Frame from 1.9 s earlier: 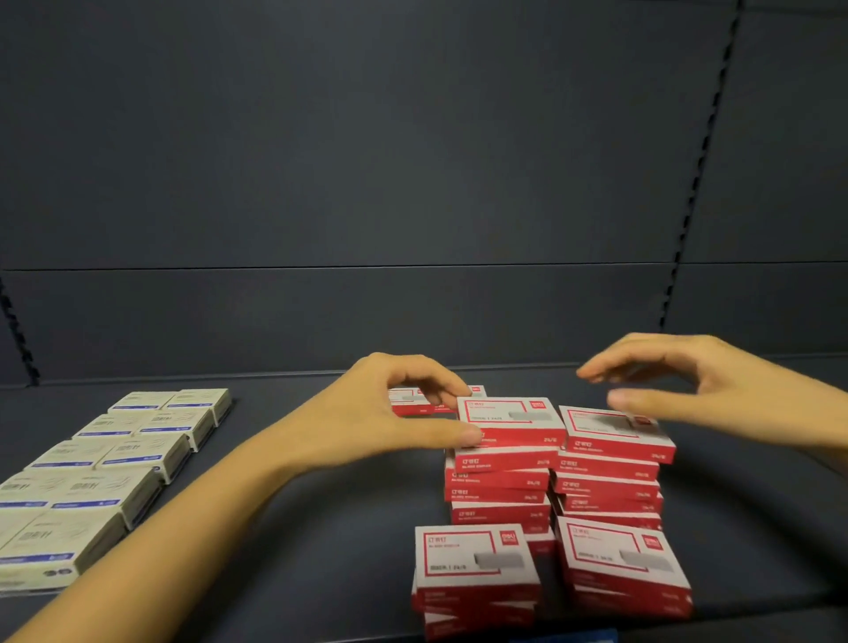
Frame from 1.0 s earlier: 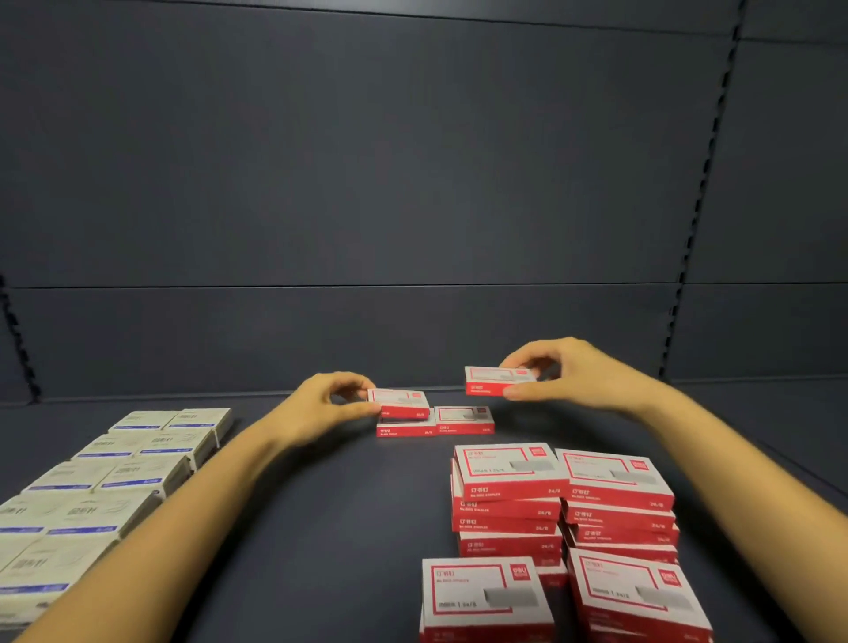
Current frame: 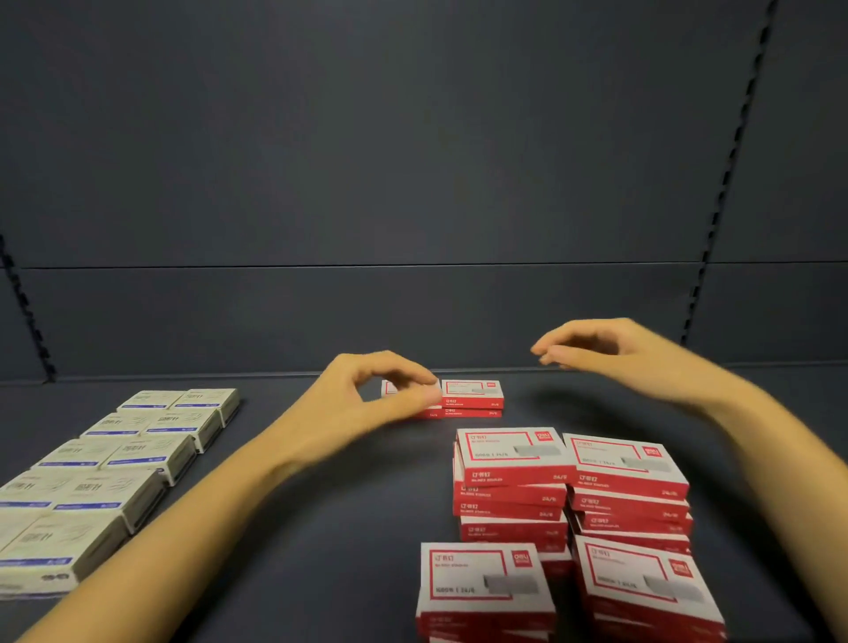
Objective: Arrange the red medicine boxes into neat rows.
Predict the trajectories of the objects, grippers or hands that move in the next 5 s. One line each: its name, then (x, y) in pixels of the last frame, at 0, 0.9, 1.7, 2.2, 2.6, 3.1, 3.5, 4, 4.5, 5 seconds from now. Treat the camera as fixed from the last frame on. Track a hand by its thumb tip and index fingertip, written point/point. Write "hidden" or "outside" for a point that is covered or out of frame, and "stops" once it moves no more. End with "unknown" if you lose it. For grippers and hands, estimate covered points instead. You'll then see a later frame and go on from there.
red and white box: (515, 452) (430, 394) (411, 427) (416, 439) (416, 439) (416, 439) (416, 439) (416, 439) hidden hidden
red and white box: (625, 463) (578, 396) (478, 423) (486, 445) stops
red and white box: (511, 493) (511, 493) (511, 493) (511, 493) (515, 479) (415, 396) (409, 419) stops
red and white box: (631, 506) (631, 506) (631, 506) (631, 506) (631, 489) (557, 420) (482, 415) stops
red and white box: (507, 509) (507, 509) (507, 509) (507, 509) (507, 509) (507, 509) (507, 509) (507, 509) (506, 488) (412, 451)
red and white box: (636, 524) (636, 524) (636, 524) (636, 524) (636, 524) (636, 524) (636, 524) (636, 524) (633, 511) (562, 437)
left hand: (445, 391)/(443, 382) (409, 403)/(409, 382) (396, 438)/(403, 415) (408, 417)/(395, 395) (475, 486)/(477, 447) (392, 398)/(389, 387) (387, 425)/(387, 414) (419, 420)/(417, 390) (480, 496)/(482, 465) (397, 461)/(401, 434)
right hand: (552, 354)/(531, 355) (609, 419)/(588, 393) (490, 431)/(489, 407) (535, 388)/(534, 391) (676, 521)/(617, 453) (584, 441)/(562, 407) (493, 420)/(487, 388) (533, 399)/(537, 387) (678, 546)/(620, 480) (597, 460)/(567, 426)

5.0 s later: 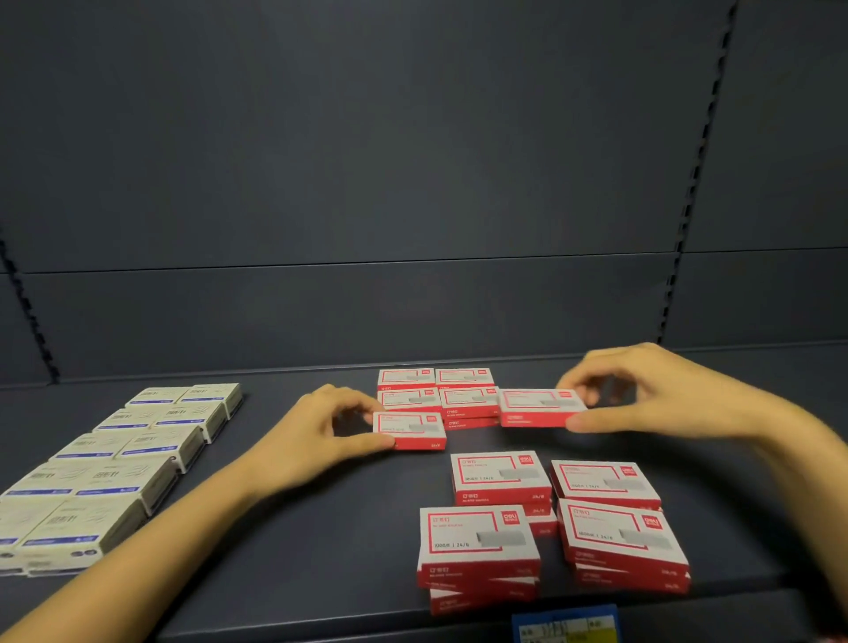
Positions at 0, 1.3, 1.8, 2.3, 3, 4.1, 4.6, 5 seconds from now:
red and white box: (409, 430) hidden (407, 456) (407, 456) (407, 456) hidden hidden hidden
red and white box: (542, 407) (476, 449) (476, 449) (476, 449) (476, 449) hidden hidden hidden
red and white box: (500, 476) (500, 475) (405, 421) (403, 427) stops
red and white box: (604, 483) (603, 483) (582, 451) (474, 423) stops
red and white box: (537, 509) (537, 509) (537, 509) (537, 509) (499, 488) (471, 476) (462, 490) (462, 490)
red and white box: (543, 525) (543, 525) (543, 525) (543, 525) (543, 525) (543, 525) (498, 514) (490, 517)
red and white box: (478, 541) (478, 541) (478, 541) (478, 541) (479, 540) (397, 481) stops
red and white box: (480, 582) (480, 582) (480, 582) (480, 582) (480, 582) (480, 582) (458, 543) (382, 460)
left hand: (396, 441)/(398, 417) (474, 491)/(485, 462) (388, 429)/(395, 405) (380, 442)/(381, 419) (446, 570)/(446, 516) (399, 500)/(395, 458) (441, 557)/(441, 506) (368, 472)/(374, 442)
right hand: (575, 429)/(550, 402) (655, 510)/(601, 461) (627, 467)/(592, 445) (494, 427)/(482, 399) (527, 506)/(505, 469) (503, 474)/(492, 443) (514, 521)/(506, 486) (508, 524)/(520, 486)

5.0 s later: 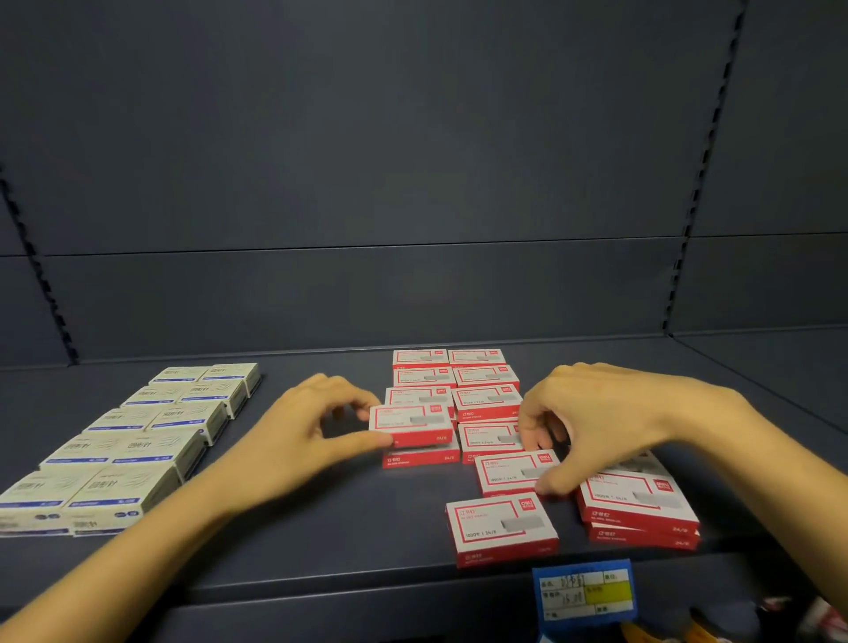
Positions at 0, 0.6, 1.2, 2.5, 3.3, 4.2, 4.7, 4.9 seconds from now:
red and white box: (518, 472) (497, 432) (510, 436) stops
red and white box: (411, 424) (419, 434) stops
red and white box: (501, 528) (501, 528) (502, 525) (433, 489) hidden (438, 515) stops
red and white box: (637, 501) (637, 501) (630, 497) (545, 499) stops
red and white box: (644, 537) (644, 537) (644, 537) (644, 537) (644, 537) (495, 479) (432, 484) (432, 481)
red and white box: (639, 464) (639, 464) (639, 464) (639, 464) (643, 449) (623, 418) (548, 458) (532, 476)
left hand: (394, 440)/(396, 414) (407, 448)/(404, 407) (485, 556)/(481, 493) (417, 514)/(413, 470) (583, 514)/(561, 447) (478, 506)/(479, 441) (411, 504)/(409, 458) (409, 503)/(403, 464)
right hand: (526, 489)/(537, 454) (504, 440)/(504, 413) (665, 533)/(609, 456) (570, 475)/(540, 433) (693, 470)/(644, 428) (666, 448)/(633, 405) (587, 481)/(552, 439) (570, 495)/(537, 447)

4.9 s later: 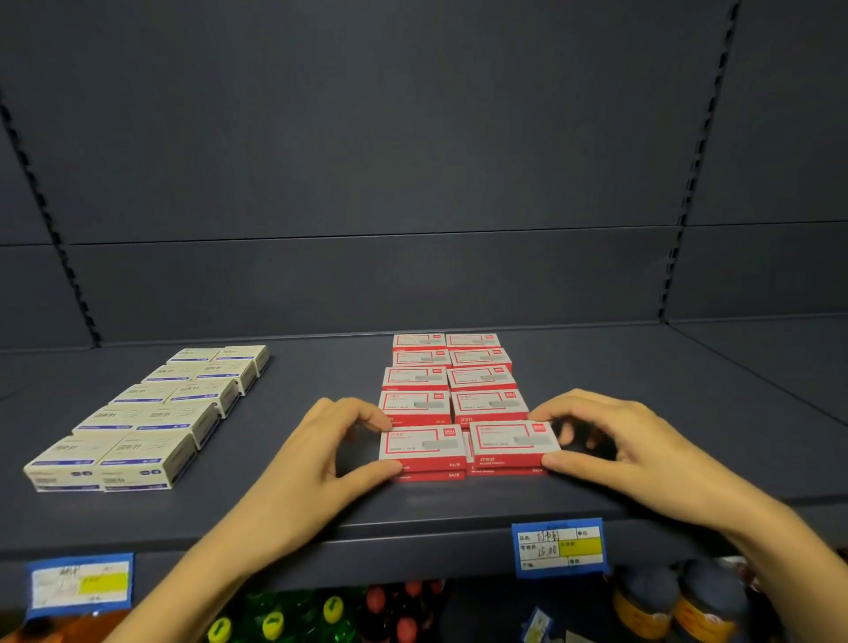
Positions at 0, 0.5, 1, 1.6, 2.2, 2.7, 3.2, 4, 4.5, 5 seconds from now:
left hand: (401, 466)/(396, 431) (376, 361)/(391, 356) (386, 362)/(427, 391) (399, 355)/(432, 383) (396, 323)/(426, 352) (396, 331)/(428, 358) (400, 308)/(420, 337) (416, 339)/(429, 354) (402, 339)/(430, 367) (407, 409)/(391, 371)
right hand: (547, 458)/(521, 418) (545, 371)/(538, 354) (524, 360)/(492, 389) (507, 356)/(477, 384) (503, 319)/(478, 355) (501, 335)/(477, 378) (488, 303)/(470, 334) (473, 334)/(460, 357) (499, 335)/(480, 362) (499, 428)/(508, 336)

